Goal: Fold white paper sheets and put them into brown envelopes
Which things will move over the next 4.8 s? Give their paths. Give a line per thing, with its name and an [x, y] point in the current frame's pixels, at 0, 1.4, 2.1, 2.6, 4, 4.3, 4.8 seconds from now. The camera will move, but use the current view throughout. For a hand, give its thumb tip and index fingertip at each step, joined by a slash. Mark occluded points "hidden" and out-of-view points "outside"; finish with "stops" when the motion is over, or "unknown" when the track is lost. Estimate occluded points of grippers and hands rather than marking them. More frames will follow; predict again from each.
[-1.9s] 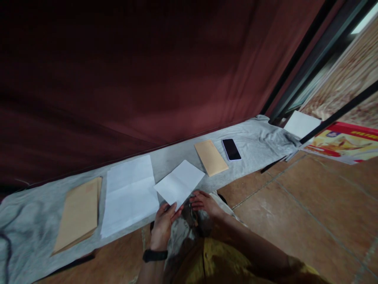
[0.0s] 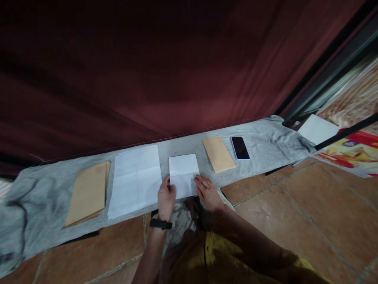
left hand: [173, 186]/[171, 177] [196, 188]/[188, 176] [196, 195]/[189, 179] [193, 194]/[188, 178] [191, 183]/[188, 172] stops
right hand: [197, 189]/[193, 181] [198, 184]/[195, 175] [200, 183]/[197, 175] [189, 178]/[185, 171] [192, 163]/[190, 157] [195, 172]/[191, 165] [204, 195]/[198, 186]

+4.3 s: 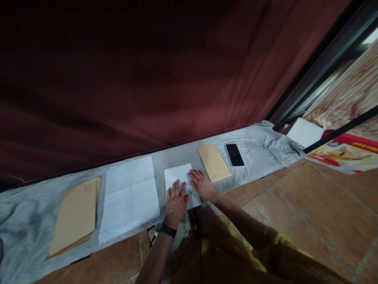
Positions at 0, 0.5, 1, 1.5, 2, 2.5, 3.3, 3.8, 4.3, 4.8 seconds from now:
folded white paper sheet: [180, 185] [181, 185] [182, 186] [182, 186] [181, 186] [178, 182] [187, 194] [188, 195] [187, 187] [185, 187]
left hand: [187, 195]/[185, 183] [187, 194]/[185, 183] [187, 195]/[185, 183] [187, 195]/[185, 184] [182, 210]/[179, 196] [175, 207]/[178, 196] [185, 219]/[187, 213] [170, 216]/[174, 202] [175, 202]/[177, 200] [176, 199]/[175, 203]
right hand: [191, 183]/[188, 175] [201, 207]/[195, 197] [206, 210]/[197, 201] [208, 205]/[198, 195] [202, 203]/[194, 190] [199, 196]/[191, 190] [206, 199]/[197, 194] [206, 197]/[198, 192] [204, 191]/[201, 191] [201, 188]/[201, 189]

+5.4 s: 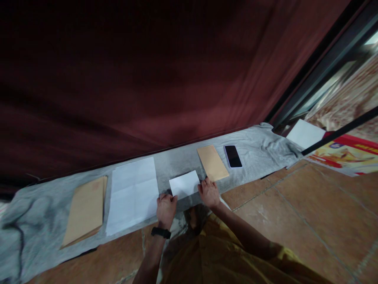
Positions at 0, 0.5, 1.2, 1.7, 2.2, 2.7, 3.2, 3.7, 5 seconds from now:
left hand: [176, 197]/[175, 202] [176, 197]/[174, 203] [176, 196]/[174, 202] [176, 196]/[174, 202] [175, 197]/[174, 201] [198, 205]/[196, 191] [200, 208]/[198, 192] [197, 209]/[189, 195] [190, 212]/[184, 197]
right hand: [199, 186]/[201, 186] [199, 186]/[201, 185] [199, 186]/[199, 180] [199, 187]/[197, 179] [198, 187]/[197, 180] [198, 187]/[197, 180] [198, 188]/[197, 180] [199, 188]/[197, 180] [194, 204]/[190, 194]

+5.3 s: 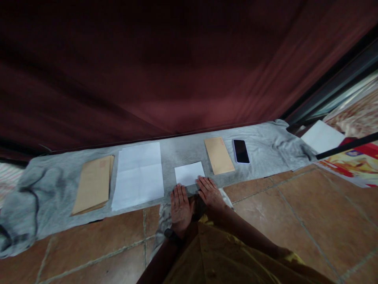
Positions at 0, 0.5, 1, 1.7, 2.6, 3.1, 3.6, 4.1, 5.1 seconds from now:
left hand: [191, 200]/[184, 186] [192, 199]/[184, 186] [198, 197]/[195, 184] [198, 195]/[197, 184] [196, 197]/[192, 183] [190, 201]/[181, 186] [195, 197]/[190, 183] [193, 200]/[186, 185] [192, 198]/[189, 184]
right hand: [200, 192]/[196, 181] [204, 190]/[201, 179] [203, 189]/[200, 180] [195, 178]/[192, 170] [195, 177]/[193, 169] [194, 179]/[193, 169] [193, 180]/[193, 169] [199, 178]/[195, 169] [202, 181]/[197, 172]

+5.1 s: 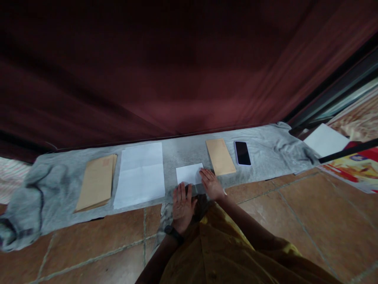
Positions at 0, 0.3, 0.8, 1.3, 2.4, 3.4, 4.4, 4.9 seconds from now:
left hand: [193, 199]/[190, 185] [191, 200]/[191, 184] [191, 201]/[187, 186] [198, 198]/[199, 183] [191, 196]/[192, 185] [204, 183]/[196, 170] [190, 179]/[180, 169] [188, 180]/[178, 170]
right hand: [202, 182]/[197, 173] [195, 196]/[192, 184] [204, 194]/[200, 183] [204, 194]/[201, 184] [195, 180]/[193, 172] [198, 178]/[194, 169] [196, 177]/[194, 168] [194, 178]/[195, 167]

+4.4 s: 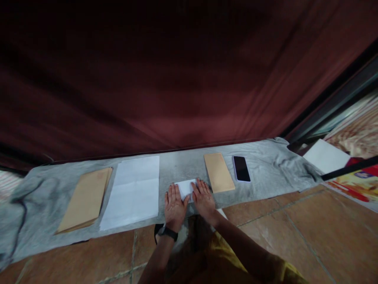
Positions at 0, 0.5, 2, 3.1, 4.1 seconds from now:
folded white paper sheet: [188, 191] [187, 191] [186, 193] [187, 193] [188, 183]
left hand: [187, 197]/[176, 185] [185, 198]/[175, 186] [193, 217]/[188, 201] [191, 219]/[193, 201] [184, 214]/[181, 197]
right hand: [193, 194]/[192, 184] [192, 195]/[192, 183] [193, 196]/[193, 184] [202, 197]/[197, 185] [198, 183]/[197, 185]

